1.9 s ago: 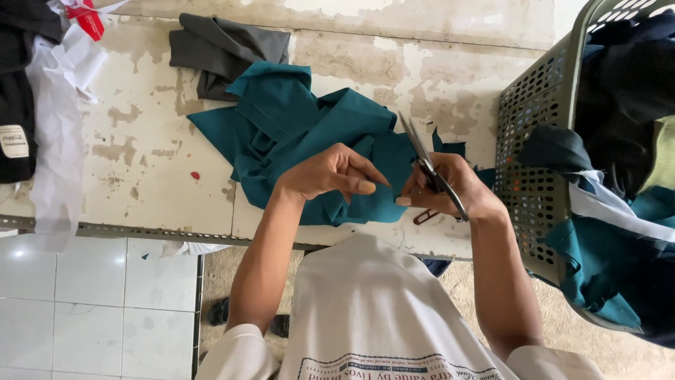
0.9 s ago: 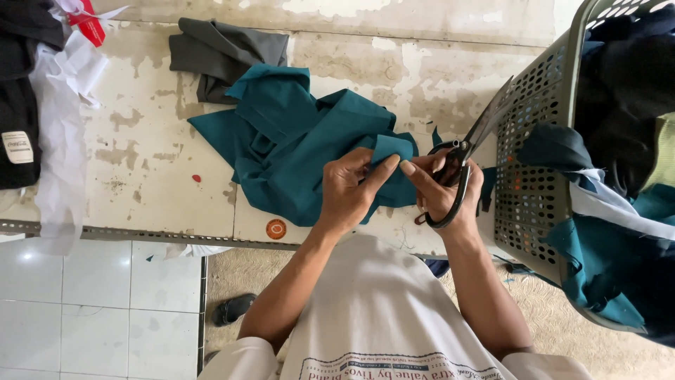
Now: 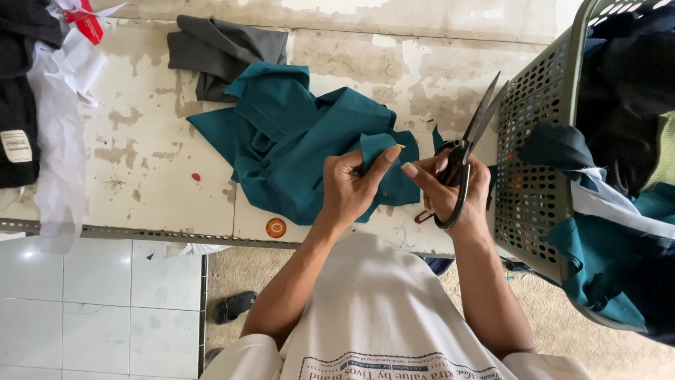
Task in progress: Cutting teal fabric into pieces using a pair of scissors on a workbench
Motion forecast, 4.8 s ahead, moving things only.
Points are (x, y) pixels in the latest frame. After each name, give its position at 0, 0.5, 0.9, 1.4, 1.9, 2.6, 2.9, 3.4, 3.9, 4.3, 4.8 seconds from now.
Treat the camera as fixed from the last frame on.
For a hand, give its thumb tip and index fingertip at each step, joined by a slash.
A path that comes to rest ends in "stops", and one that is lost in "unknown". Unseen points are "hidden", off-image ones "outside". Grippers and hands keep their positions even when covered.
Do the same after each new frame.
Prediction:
black-handled scissors: (462, 150) (452, 155) (458, 155) (473, 159) (452, 205) (429, 216) (426, 218) stops
left hand: (400, 149)/(379, 186) (403, 142)/(381, 184) (406, 146)/(383, 185) (390, 138)/(378, 179) (386, 134)/(373, 177) (409, 176)/(401, 165) (404, 180)/(398, 163) stops
right hand: (410, 166)/(436, 170) (400, 177)/(428, 180) (403, 176)/(430, 181) (420, 175)/(448, 179) (419, 215)/(441, 223) (423, 226)/(409, 238) (417, 228)/(409, 250) stops

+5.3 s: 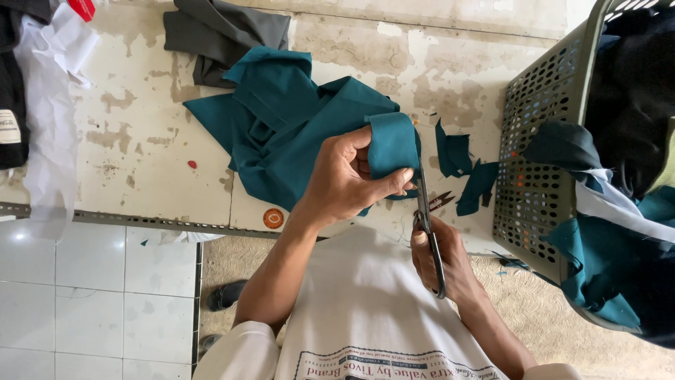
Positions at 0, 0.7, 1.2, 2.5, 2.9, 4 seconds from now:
black-handled scissors: (424, 211) (425, 211) (427, 214) (490, 199) (483, 201) (505, 184)
small pointed teal fabric piece: (391, 144) (392, 142) (393, 142) (411, 154) (402, 169) (411, 180)
left hand: (411, 177)/(407, 161) (412, 175)/(407, 161) (413, 176)/(410, 160) (414, 211)/(413, 131) (401, 181)/(405, 143) (415, 156)/(416, 148)
right hand: (416, 226)/(410, 247) (412, 229)/(410, 248) (420, 231)/(410, 248) (429, 197)/(443, 205) (420, 207)/(446, 214) (433, 186)/(461, 195)

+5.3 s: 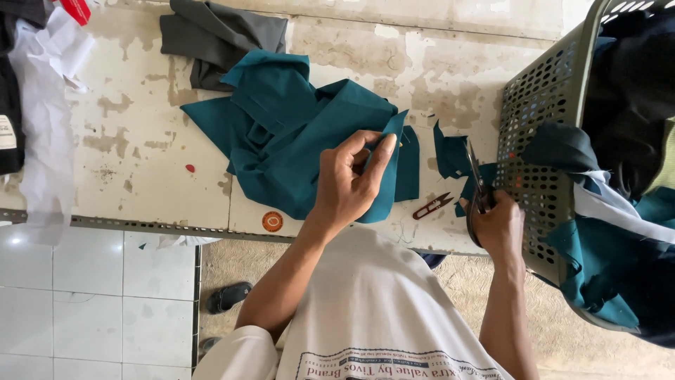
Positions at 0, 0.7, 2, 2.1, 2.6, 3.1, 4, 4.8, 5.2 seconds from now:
black-handled scissors: (479, 190) (507, 152) (485, 202) (486, 202) (495, 199) (485, 199) (419, 235) (418, 230) (417, 228)
small pointed teal fabric piece: (385, 174) (405, 192) (403, 160) (401, 160) (397, 154) (390, 145) (393, 129) stops
left hand: (393, 146)/(392, 150) (415, 169)/(416, 175) (400, 133)/(403, 134) (398, 134)/(399, 133) (386, 120)/(393, 133) (394, 136)/(392, 143) (406, 128)/(399, 129) (407, 129)/(399, 123) (402, 122)/(395, 117)
right hand: (462, 196)/(481, 212) (433, 154)/(465, 166) (414, 214)/(446, 217) (417, 207)/(448, 214) (450, 200)/(458, 215) (413, 204)/(444, 212) (416, 252)/(397, 252) (413, 243)/(401, 260) (412, 240)/(401, 258)

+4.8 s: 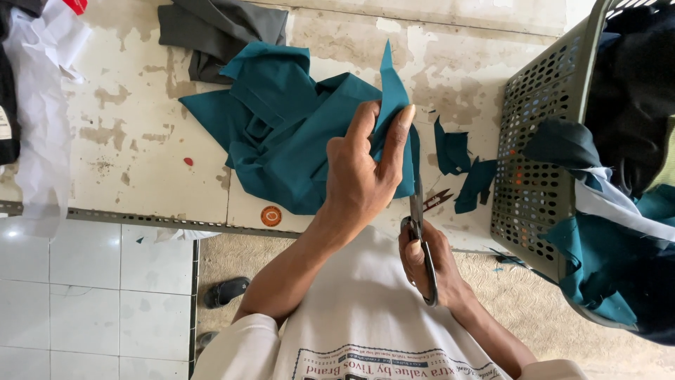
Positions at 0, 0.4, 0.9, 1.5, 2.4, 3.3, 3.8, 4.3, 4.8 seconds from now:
black-handled scissors: (418, 225) (416, 223) (450, 165) (507, 109) (429, 172) stops
small pointed teal fabric piece: (394, 121) (392, 120) (391, 82) (399, 90) (395, 79) stops
left hand: (409, 122)/(400, 116) (403, 115)/(397, 110) (404, 79)/(402, 82) (423, 110)/(420, 83) (416, 116)/(402, 79) (410, 117)/(386, 110) (411, 119)/(386, 111) (411, 118)/(388, 107) (412, 117)/(392, 87)
right hand: (413, 238)/(400, 255) (411, 235)/(400, 253) (432, 172)/(413, 187) (418, 117)/(452, 128) (418, 193)/(406, 205) (410, 189)/(407, 207) stops

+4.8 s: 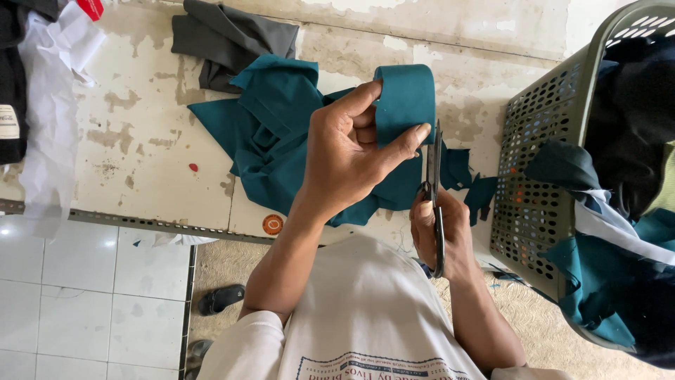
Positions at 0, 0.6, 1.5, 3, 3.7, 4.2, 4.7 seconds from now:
small pointed teal fabric piece: (406, 102) (407, 101) (408, 101) (419, 110) stops
left hand: (423, 136)/(403, 107) (422, 136)/(398, 89) (425, 137)/(409, 101) (434, 153)/(427, 106) (432, 152)/(420, 92) (434, 152)/(425, 99) (435, 149)/(427, 100)
right hand: (418, 204)/(415, 221) (417, 203)/(416, 220) (416, 206)/(419, 219) (434, 220)/(415, 221) (428, 214)/(419, 223) (426, 211)/(421, 225) (421, 207)/(422, 222)

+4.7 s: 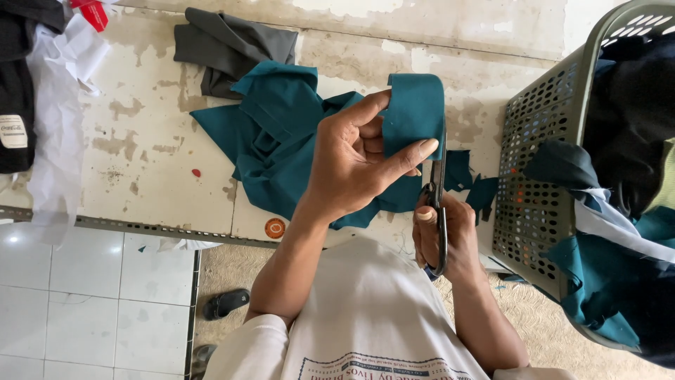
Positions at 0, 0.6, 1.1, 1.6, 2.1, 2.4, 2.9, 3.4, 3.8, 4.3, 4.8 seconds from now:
black-handled scissors: (438, 185) (462, 170) (499, 162) (484, 176) (429, 194) (428, 204) (433, 204) stops
small pointed teal fabric piece: (413, 112) (410, 121) (404, 153) (412, 138) (417, 142) (419, 143) (422, 145) stops
left hand: (429, 150)/(421, 102) (425, 163)/(411, 104) (414, 173)/(414, 144) (416, 117)/(421, 125) (423, 117)/(428, 103) (421, 116)/(426, 104) (424, 116)/(428, 104) (429, 120)/(431, 107) stops
right hand: (418, 208)/(421, 223) (464, 188)/(418, 186) (422, 171)/(452, 176) (425, 176)/(438, 182) (399, 204)/(392, 231) (398, 210)/(398, 228) (404, 212)/(404, 231) (404, 211)/(403, 234) stops

